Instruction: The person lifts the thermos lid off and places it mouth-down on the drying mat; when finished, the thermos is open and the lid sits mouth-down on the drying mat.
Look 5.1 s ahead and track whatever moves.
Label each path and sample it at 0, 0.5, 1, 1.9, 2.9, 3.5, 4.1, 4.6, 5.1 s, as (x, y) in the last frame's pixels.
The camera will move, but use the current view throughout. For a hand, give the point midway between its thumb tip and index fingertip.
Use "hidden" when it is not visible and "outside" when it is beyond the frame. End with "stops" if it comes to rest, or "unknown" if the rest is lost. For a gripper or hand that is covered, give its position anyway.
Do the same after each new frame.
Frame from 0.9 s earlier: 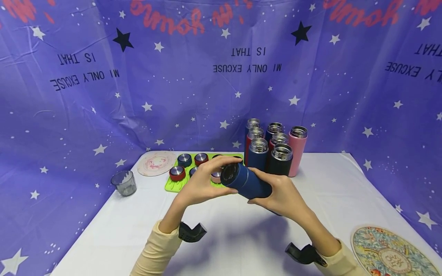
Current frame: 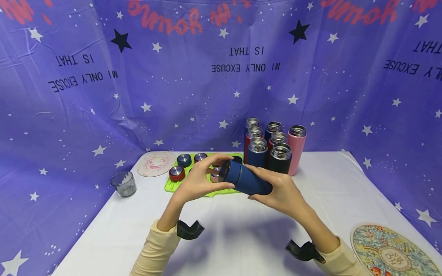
dark blue thermos body: (265, 186) (268, 189) (270, 186) (269, 186) (269, 190) (269, 189) (271, 194) (270, 186) (270, 183)
dark blue thermos lid: (231, 172) (231, 178) (231, 175) (231, 175) (233, 179) (232, 178) (233, 182) (230, 175) (224, 168)
left hand: (231, 174) (233, 181) (234, 176) (232, 176) (234, 182) (234, 179) (234, 183) (231, 174) (225, 166)

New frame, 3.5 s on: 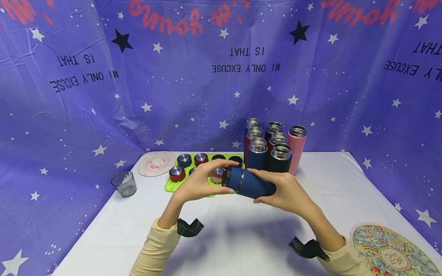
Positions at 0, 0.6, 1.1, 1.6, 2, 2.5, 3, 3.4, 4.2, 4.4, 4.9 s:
dark blue thermos body: (269, 189) (271, 194) (270, 186) (270, 183) (269, 185) (271, 183) (291, 178) (311, 168) (306, 163) (304, 163) (300, 165)
dark blue thermos lid: (232, 178) (233, 181) (231, 175) (224, 168) (224, 168) (220, 168) (221, 170) (226, 170) (235, 176) stops
left hand: (235, 179) (234, 183) (231, 174) (225, 166) (225, 166) (221, 166) (224, 169) (229, 171) (238, 176) stops
right hand: (250, 188) (250, 190) (250, 186) (253, 182) (255, 180) (267, 173) (294, 165) (317, 157) (312, 153) (309, 153) (306, 157)

